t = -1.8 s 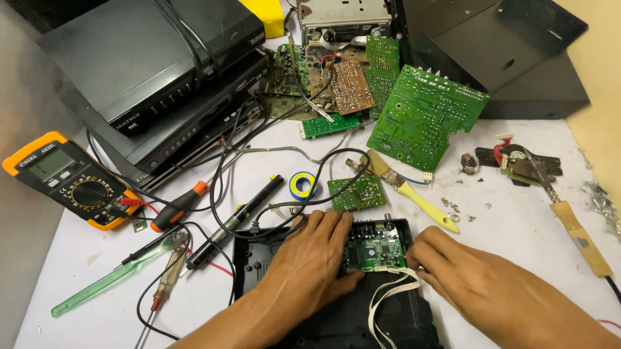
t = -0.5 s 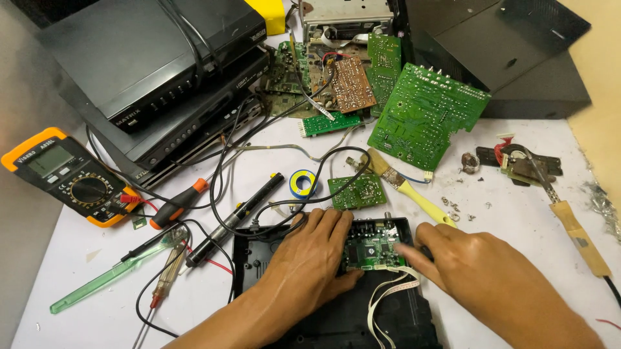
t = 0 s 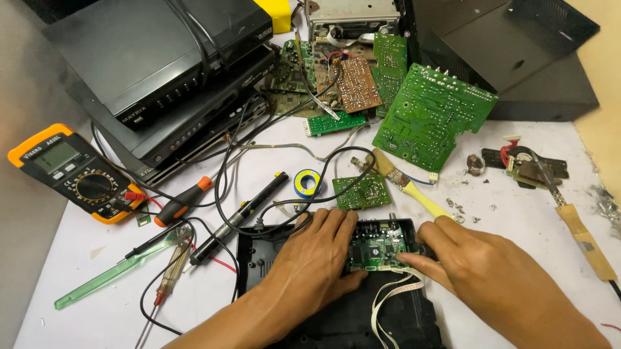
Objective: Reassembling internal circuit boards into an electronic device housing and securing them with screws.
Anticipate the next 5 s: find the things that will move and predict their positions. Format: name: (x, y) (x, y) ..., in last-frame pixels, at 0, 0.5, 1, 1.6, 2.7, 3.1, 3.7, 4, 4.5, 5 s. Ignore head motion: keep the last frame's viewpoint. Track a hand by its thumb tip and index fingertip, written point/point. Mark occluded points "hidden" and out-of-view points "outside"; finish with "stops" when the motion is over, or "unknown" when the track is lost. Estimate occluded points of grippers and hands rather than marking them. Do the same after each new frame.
stubby black screwdriver: (423, 250) (421, 254) (428, 256) (481, 246) (490, 237) stops
right hand: (402, 265)/(435, 248) (416, 273)/(427, 252) (415, 270)/(431, 255) (470, 253)/(483, 244) (392, 276)/(387, 264) (391, 276)/(390, 265) (386, 276)/(385, 262) (385, 276)/(384, 262) (441, 246)/(434, 234) (439, 256)/(414, 255)

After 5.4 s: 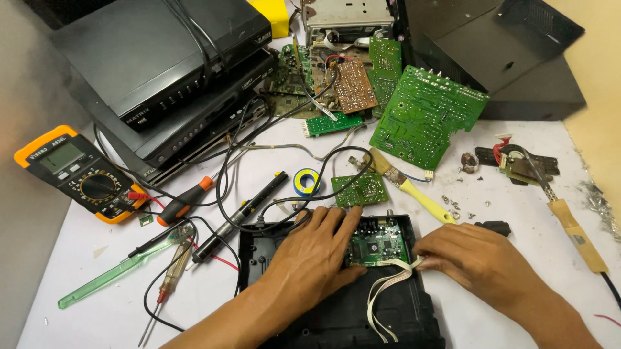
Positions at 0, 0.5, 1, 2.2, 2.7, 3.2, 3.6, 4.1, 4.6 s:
white ribbon cable with connector: (382, 284) (376, 286) (373, 288) (368, 296) (369, 285) (364, 275) (365, 273) stops
left hand: (362, 271)/(360, 209) (363, 275)/(357, 226) (351, 278)/(352, 240) (314, 245)/(349, 215) (326, 243)/(340, 223) (328, 245)/(339, 222) (324, 244)/(339, 224) (326, 246)/(336, 225) (323, 240)/(336, 227)
right hand: (417, 267)/(418, 252) (415, 272)/(413, 264) (411, 270)/(405, 258) (392, 281)/(380, 272) (372, 258)/(363, 248) (362, 237)/(351, 232) (357, 234)/(347, 230) (358, 242)/(361, 234) (353, 238)/(351, 224)

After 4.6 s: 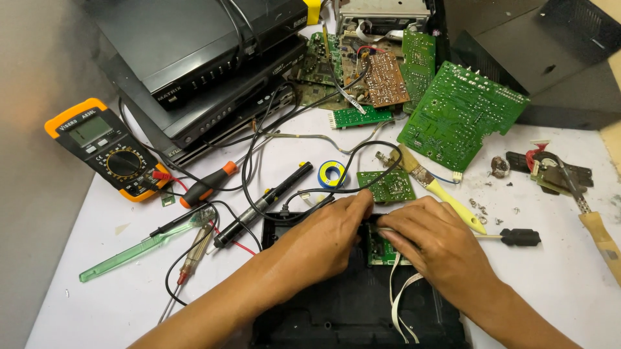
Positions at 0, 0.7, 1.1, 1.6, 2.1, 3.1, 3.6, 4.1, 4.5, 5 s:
black plastic device housing with circuit board: (356, 286) (355, 288) (356, 286) (356, 283) (357, 282) (361, 288) (371, 275) (364, 189) (338, 195) (332, 196)
stubby black screwdriver: (510, 238) (510, 238) (510, 238) (510, 238) (510, 238) (510, 238) (510, 238) (510, 238) (510, 238) (486, 239)
white ribbon cable with connector: (393, 272) (391, 279) (390, 276) (390, 273) (393, 272) (346, 222) stops
left hand: (348, 234)/(363, 222) (358, 233)/(369, 221) (345, 261)/(346, 264) (348, 262)/(344, 267) (347, 264)/(346, 266) (343, 255)/(352, 256) (336, 244)/(352, 242) (332, 234)/(289, 179) (294, 211)/(283, 174) (284, 207)/(282, 178)
right hand: (381, 235)/(380, 220) (379, 235)/(383, 231) (372, 239)/(371, 223) (376, 238)/(374, 223) (374, 239)/(371, 225) (419, 233)/(411, 222) (466, 244)/(456, 228) (463, 216)/(461, 210) (486, 251)/(469, 233) (497, 251)/(493, 238)

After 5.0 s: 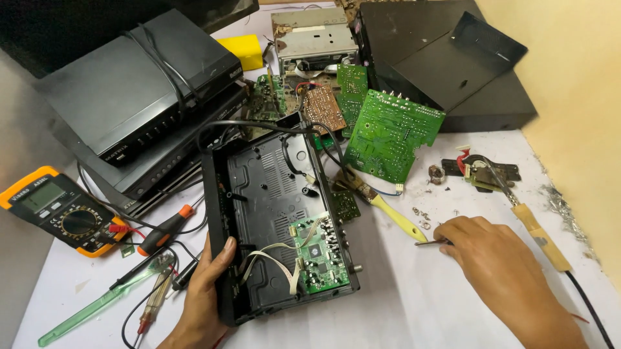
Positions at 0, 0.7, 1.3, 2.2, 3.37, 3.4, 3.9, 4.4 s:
stubby black screwdriver: (435, 242) (415, 273) stops
small metal washer: (416, 210) (416, 210) (416, 210) (422, 226) (380, 271) (378, 273) (365, 274) (364, 274)
small metal nut: (425, 225) (425, 225) (423, 221) (432, 245) stops
right hand: (442, 252)/(438, 240) (437, 230)/(433, 218) (432, 226)/(427, 217) (426, 232)/(424, 222) (386, 270)/(386, 263) (385, 272)/(382, 266) (377, 280)/(376, 277) (373, 284)/(369, 265)

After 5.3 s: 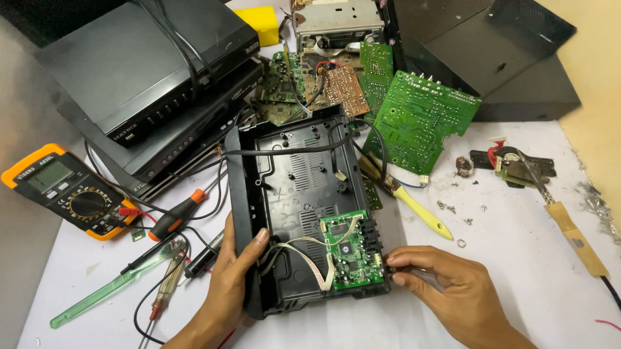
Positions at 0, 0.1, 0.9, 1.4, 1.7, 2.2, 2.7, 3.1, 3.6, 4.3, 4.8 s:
small metal nut: (461, 243) (461, 243) (461, 243) (461, 243) (462, 242) (444, 250) (397, 276) (395, 273) stops
right hand: (397, 282)/(391, 263) (396, 280)/(389, 261) (396, 283)/(391, 270) (474, 250)/(470, 241) (463, 249)/(462, 242) (449, 256)/(443, 251) (402, 273)/(396, 271) (405, 277)/(395, 263) (399, 283)/(392, 266) stops

